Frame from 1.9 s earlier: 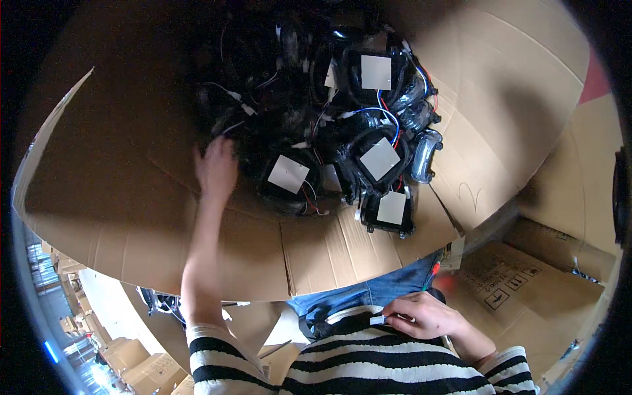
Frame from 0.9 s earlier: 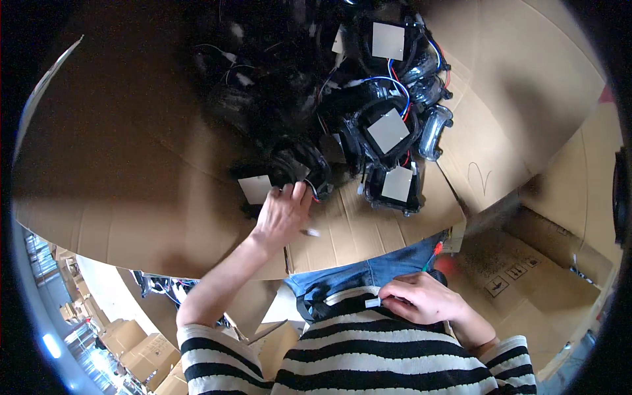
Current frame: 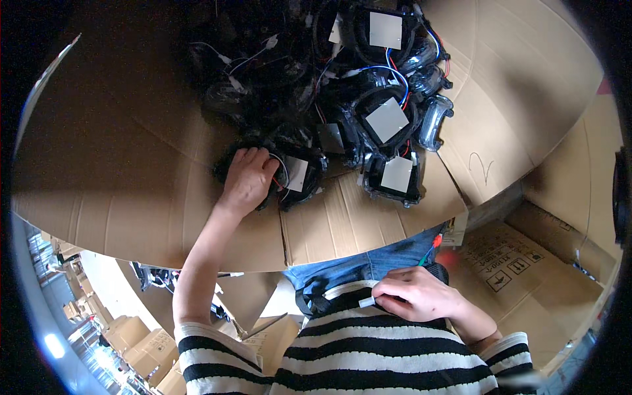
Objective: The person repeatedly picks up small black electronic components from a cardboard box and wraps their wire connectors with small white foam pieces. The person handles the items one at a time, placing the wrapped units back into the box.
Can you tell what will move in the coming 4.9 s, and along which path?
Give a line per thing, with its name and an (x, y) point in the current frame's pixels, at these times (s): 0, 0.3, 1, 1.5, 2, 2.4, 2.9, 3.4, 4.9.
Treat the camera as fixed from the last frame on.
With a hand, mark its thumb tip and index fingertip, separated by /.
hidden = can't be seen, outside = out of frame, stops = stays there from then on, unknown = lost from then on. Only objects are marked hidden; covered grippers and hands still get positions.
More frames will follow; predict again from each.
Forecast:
white test plug with lead: (367, 302) (367, 304) (397, 285) (378, 281) (436, 264) (371, 287) (402, 267) (406, 293) (381, 308)
black lamp unit with wires: (240, 170) (251, 163) (261, 220) (330, 224) (316, 213) (342, 225) (338, 219) (334, 214) (172, 294)
left hand: (270, 168)/(272, 162) (268, 152)/(269, 144) (262, 174)/(272, 169) (330, 247)/(350, 233) (330, 275)/(348, 270) (337, 299)/(331, 301) (330, 290)/(337, 289) (323, 276)/(330, 270) (300, 192)/(311, 197)
right hand: (381, 302)/(379, 297) (382, 303)/(381, 298) (406, 288)/(405, 283) (391, 281)/(394, 274) (432, 266)/(429, 256) (385, 284)/(390, 277) (413, 271)/(417, 265) (419, 293)/(424, 285) (394, 306)/(398, 300)

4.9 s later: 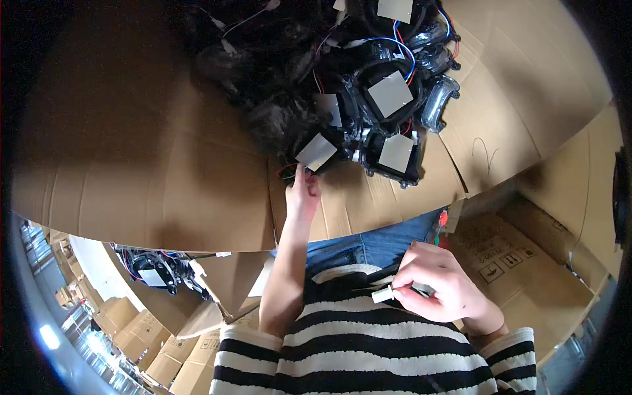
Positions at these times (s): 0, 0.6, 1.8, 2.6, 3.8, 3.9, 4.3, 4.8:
white test plug with lead: (382, 294) (371, 297) (376, 258) (416, 248) (453, 341) (441, 344) (396, 310) (408, 314)
black lamp unit with wires: (316, 152) (314, 161) (333, 205) (329, 186) (284, 246) (210, 282) (126, 256) hidden
black lamp unit with wires: (390, 94) (390, 94) (390, 94) (390, 94) (390, 94) (390, 94) (390, 94) (377, 94)
left hand: (297, 164)/(308, 170) (283, 143)/(290, 145) (329, 274)/(324, 276) (319, 235)/(332, 225) (210, 318)/(214, 303) (134, 305)/(133, 290) (80, 258)/(75, 258) (412, 87)/(396, 74)
right hand: (396, 292)/(402, 287) (385, 299)/(391, 291) (380, 260)/(388, 251) (428, 247)/(433, 241) (462, 341)/(461, 334) (452, 343)/(449, 337) (409, 311)/(413, 305) (421, 315)/(420, 308)

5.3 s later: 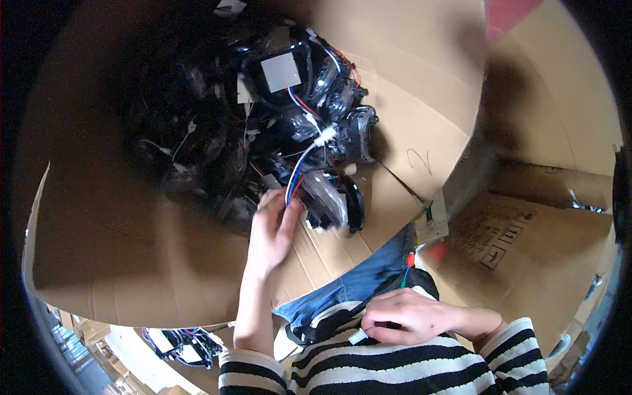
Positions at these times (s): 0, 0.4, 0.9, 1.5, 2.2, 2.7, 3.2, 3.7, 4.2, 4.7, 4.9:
white test plug with lead: (357, 337) (340, 319) (356, 295) (343, 290) (359, 287) (349, 289) (350, 303) (344, 301) (363, 295) (354, 297) (350, 298)
black lamp unit with wires: (324, 197) (291, 247) (310, 244) (305, 248) (289, 243) (285, 251) (286, 254) (284, 260) (179, 360) hidden hidden
left hand: (300, 205)/(299, 206) (304, 267)/(313, 252) (322, 298)/(333, 289) (323, 300)/(331, 292) (305, 294)/(308, 281) (314, 311)/(316, 294) (299, 309)/(296, 296) (303, 319)/(301, 305) (159, 366)/(148, 354) (229, 270)/(217, 257) (261, 177)/(261, 178)
right hand: (371, 334)/(371, 329) (354, 320)/(356, 313) (370, 295)/(370, 288) (363, 289)/(359, 286) (374, 285)/(373, 283) (364, 289)/(367, 286) (364, 303)/(368, 303) (359, 301)/(364, 297) (374, 293)/(378, 292) (365, 296)/(368, 292) (360, 300)/(362, 295)

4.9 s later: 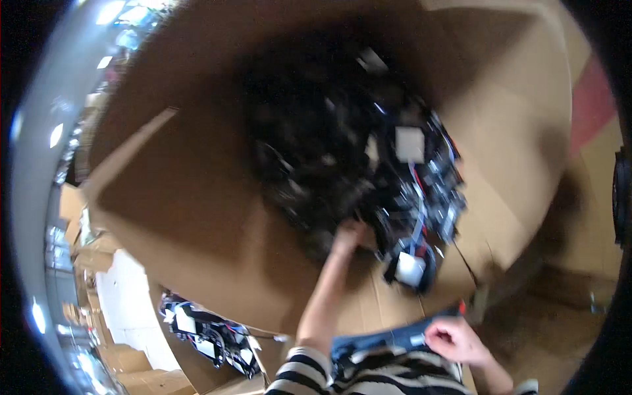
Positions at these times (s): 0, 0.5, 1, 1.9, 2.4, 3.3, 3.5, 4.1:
white test plug with lead: (418, 340) (410, 337) (399, 342) (403, 327) (414, 316) (427, 319) (427, 318) (432, 334)
black lamp unit with wires: (369, 233) (376, 231) (373, 284) (372, 282) (385, 286) (377, 286) (372, 288) (185, 336)
left hand: (363, 224)/(360, 225) (372, 219)/(370, 223) (373, 278)/(378, 277) (376, 322)/(388, 303) (383, 315)/(390, 304) (376, 316)/(381, 313) (375, 323)/(380, 319) (150, 315)/(151, 309)
right hand: (425, 342)/(427, 340) (420, 334)/(420, 334) (407, 343)/(409, 339) (413, 331)/(416, 329) (424, 319)/(426, 318) (438, 322)/(440, 322) (435, 320)/(437, 321) (443, 335)/(446, 333)

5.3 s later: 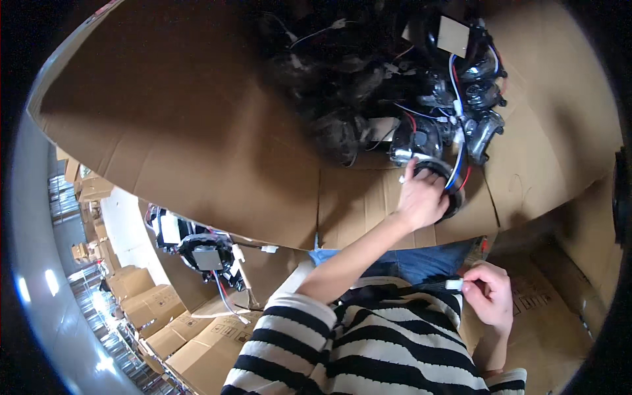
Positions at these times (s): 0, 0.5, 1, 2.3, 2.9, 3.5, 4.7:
white test plug with lead: (453, 284) (424, 293) (417, 290) (460, 278) (453, 278) (453, 285) (451, 285)
black lamp unit with wires: (437, 188) (392, 214) (397, 208) (401, 204) (418, 207) (158, 274) hidden
left hand: (444, 195)/(439, 189) (397, 233)/(397, 225) (383, 237)/(390, 221) (382, 261)/(389, 253) (385, 273)/(384, 272) (89, 313)/(86, 292) (401, 126)/(401, 123)
right hand: (463, 287)/(465, 286) (436, 298)/(440, 294) (428, 294)/(432, 291) (473, 279)/(473, 271) (463, 281)/(470, 276) (465, 286)/(467, 284) (461, 289)/(463, 288)

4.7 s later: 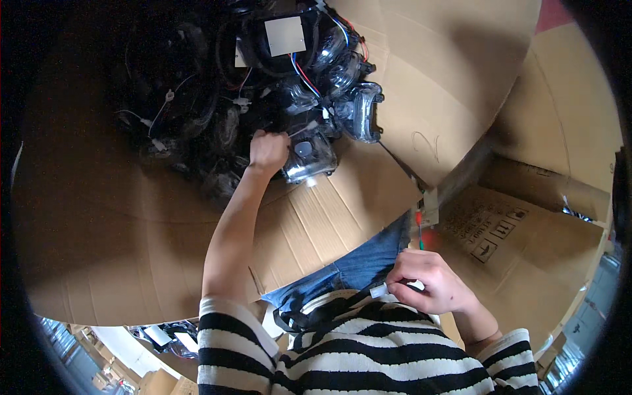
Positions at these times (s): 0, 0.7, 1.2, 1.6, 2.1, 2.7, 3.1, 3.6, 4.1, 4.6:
white test plug with lead: (379, 290) (359, 300) (365, 298) (360, 296) (385, 284) (382, 292) (381, 289) (405, 286) (382, 289) (382, 284)
black lamp unit with wires: (272, 128) (310, 234) (321, 258) (329, 254) (317, 250) (309, 236) (291, 238) (279, 277) (129, 338) hidden
left hand: (283, 146)/(281, 143) (321, 290)/(334, 283) (311, 302)/(332, 303) (313, 302)/(332, 309) (305, 285)/(321, 265) (315, 288)/(323, 278) (311, 288)/(316, 277) (262, 363)/(259, 356) (102, 343)/(102, 343) (290, 159)/(274, 157)
right hand: (391, 289)/(395, 286) (375, 298)/(375, 293) (383, 292)/(380, 290) (376, 293)/(375, 289) (399, 285)/(402, 281) (397, 293)/(398, 287) (396, 288)/(402, 283) (415, 286)/(416, 281) (396, 286)/(398, 285) (394, 282)/(395, 280)

